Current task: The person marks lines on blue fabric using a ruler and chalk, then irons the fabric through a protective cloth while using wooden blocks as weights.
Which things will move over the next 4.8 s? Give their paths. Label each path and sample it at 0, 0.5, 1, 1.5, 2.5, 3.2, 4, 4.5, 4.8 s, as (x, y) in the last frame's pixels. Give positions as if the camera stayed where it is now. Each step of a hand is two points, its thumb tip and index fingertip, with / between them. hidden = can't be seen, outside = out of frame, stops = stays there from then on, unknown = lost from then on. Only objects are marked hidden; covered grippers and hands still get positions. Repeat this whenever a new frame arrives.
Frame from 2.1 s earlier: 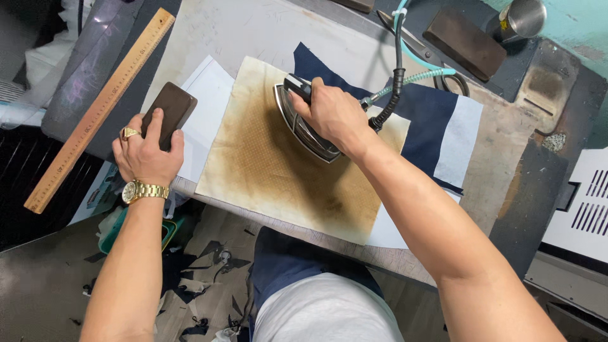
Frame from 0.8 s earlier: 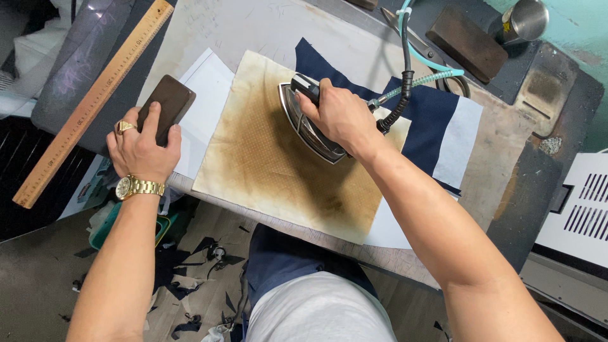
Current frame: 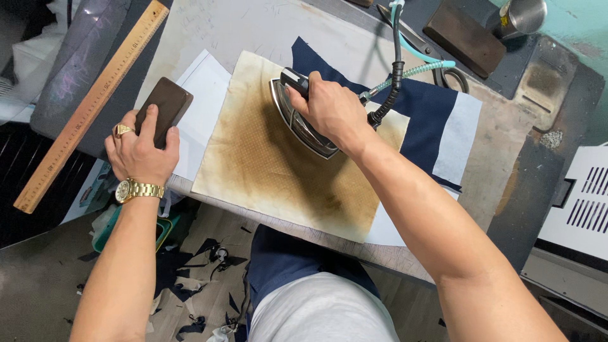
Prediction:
steam iron: (309, 115) (303, 112) (312, 120) (294, 108) (322, 128) (301, 110) (322, 125) (307, 114) (302, 112)
right hand: (289, 89)/(317, 97) (281, 85)/(309, 91) (290, 94)/(315, 101) (269, 80)/(298, 87) (301, 106)/(329, 112) (277, 86)/(306, 93) (302, 110)/(332, 112) (286, 93)/(316, 98) (282, 89)/(312, 95)

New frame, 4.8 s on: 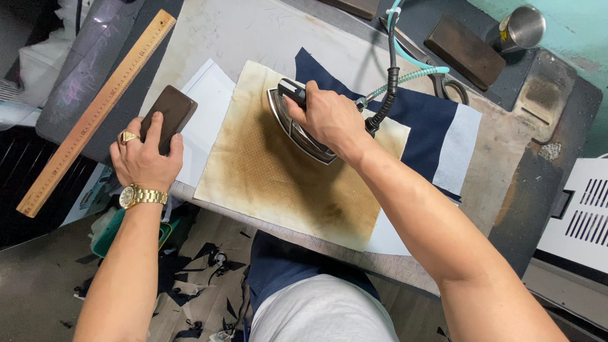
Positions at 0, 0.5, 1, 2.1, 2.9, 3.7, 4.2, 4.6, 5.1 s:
steam iron: (305, 123) (296, 113) (285, 105) (332, 140) (306, 113) (305, 123) (306, 122) (305, 119) (301, 114)
dark wooden block: (166, 120) (166, 120) (166, 120) (166, 120) (171, 125) (342, 175) hidden hidden hidden
left hand: (175, 136)/(160, 115) (175, 136)/(159, 114) (175, 135)/(159, 115) (177, 135)/(162, 117) (182, 136)/(166, 115) (385, 200)/(382, 203) (387, 180)/(384, 184) (387, 178)/(384, 181) (382, 173)/(379, 176)
right hand: (286, 100)/(315, 106) (274, 90)/(305, 96) (258, 78)/(291, 84) (314, 124)/(342, 126) (287, 104)/(312, 110) (284, 104)/(303, 107) (280, 103)/(301, 104) (282, 100)/(300, 102) (278, 93)/(296, 98)

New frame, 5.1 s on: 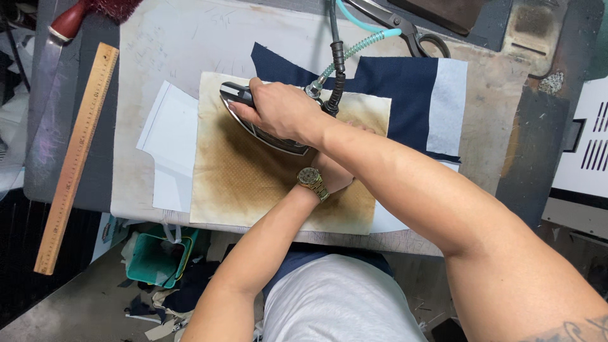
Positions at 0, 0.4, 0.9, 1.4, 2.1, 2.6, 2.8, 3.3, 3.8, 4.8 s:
steam iron: (267, 118) (258, 115) (242, 108) (224, 95) (192, 76) (174, 59) (171, 29) (384, 120) (444, 238) (269, 177)
dark wooden block: hidden hidden hidden (278, 138) (253, 125) (253, 109) (272, 111) (280, 115) (286, 124) (281, 124)
left hand: (368, 155)/(366, 159) (361, 151)/(359, 155) (345, 145)/(343, 149) (331, 140)/(330, 145) (302, 128)/(301, 134) (286, 118)/(286, 124) (286, 121)/(294, 114) (284, 131)/(302, 115) (280, 144)/(301, 137) (222, 209)/(216, 189)
right hand: (235, 105)/(259, 102) (228, 100)/(253, 100) (204, 89)/(237, 88) (184, 76)/(219, 77) (144, 50)/(183, 54) (121, 24)/(142, 7) outside (393, 91)/(411, 115) (448, 221)/(451, 236) (244, 170)/(273, 169)

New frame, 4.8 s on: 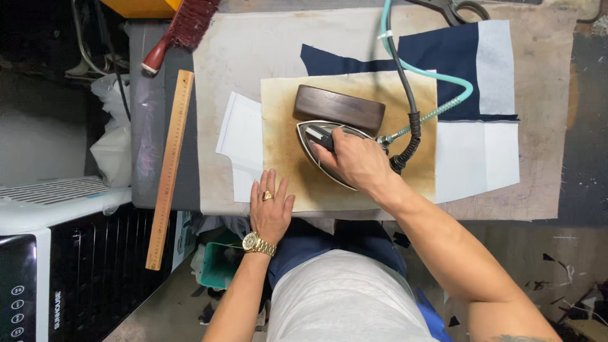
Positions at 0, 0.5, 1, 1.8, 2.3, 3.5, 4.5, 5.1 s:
steam iron: (337, 154) (306, 148) (311, 147) (295, 157) (290, 199) (284, 175) (339, 176) (334, 151)
dark wooden block: outside outside outside (211, 128) (212, 129) (217, 130) (273, 180) (273, 180)
left hand: (293, 195)/(286, 178) (254, 62)/(256, 48) outside (228, 153)/(213, 133) (228, 152)/(214, 134) (227, 153)/(214, 134) (278, 187)/(281, 176) (273, 180)/(264, 168)
right hand: (316, 150)/(340, 147) (283, 141)/(307, 142) (291, 147)/(318, 149) (275, 149)/(301, 155) (271, 207)/(295, 204) (261, 168)/(285, 172) (323, 179)/(345, 176) (315, 146)/(341, 144)

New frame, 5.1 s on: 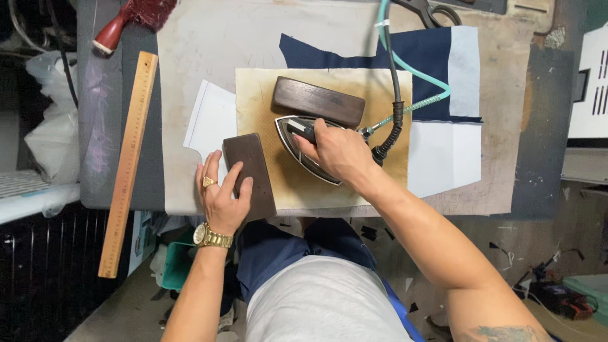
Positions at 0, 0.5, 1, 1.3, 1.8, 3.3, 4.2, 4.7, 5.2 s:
steam iron: (316, 147) (311, 157) (322, 190) (318, 183) (332, 151) (332, 145) (319, 142) (349, 147) (382, 155)
left hand: (250, 177)/(241, 164) (259, 183)/(248, 161) (208, 168)/(197, 159) (207, 168)/(197, 159) (206, 170)/(197, 160) stops
right hand: (297, 141)/(323, 140) (295, 159)/(316, 149) (311, 215)/(323, 196) (301, 190)/(319, 178) (315, 140)/(338, 139) (315, 144)/(336, 139) (300, 142)/(320, 136) (334, 144)/(356, 142) (370, 151)/(395, 147)

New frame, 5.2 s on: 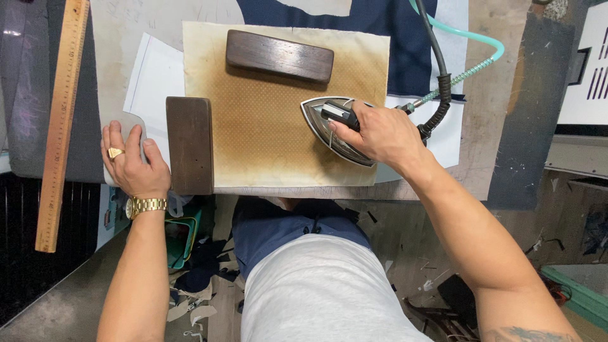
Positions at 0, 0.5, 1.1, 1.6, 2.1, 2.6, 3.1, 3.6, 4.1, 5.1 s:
steam iron: (346, 130) (296, 121) (285, 157) (346, 144) (336, 136) (266, 117) (239, 119) (265, 120) (251, 118) (255, 119)
dark wooden block: (190, 145) (190, 145) (190, 145) (190, 145) (190, 145) (190, 145) (139, 132) (131, 136) (131, 136) (140, 127)
scorched cream pressing cloth: (285, 105) (285, 105) (285, 105) (285, 105) (285, 105) (285, 105) (285, 105) (285, 99) (266, 109) (267, 101)
left hand: (145, 140)/(140, 127) (145, 139)/(138, 127) (147, 140)/(139, 128) (145, 140)/(139, 127) (145, 140)/(139, 127) (165, 142)/(150, 127) (177, 154)/(165, 143) (248, 150)/(242, 156) (189, 168)/(185, 158) (149, 131)/(137, 118)
right hand: (332, 125)/(362, 122) (279, 122)/(307, 114) (272, 190)/(283, 166) (336, 132)/(364, 138) (325, 135)/(353, 132) (242, 117)/(272, 106) (217, 128)/(248, 115) (253, 122)/(285, 111) (236, 112)/(269, 106) (238, 123)/(269, 114)

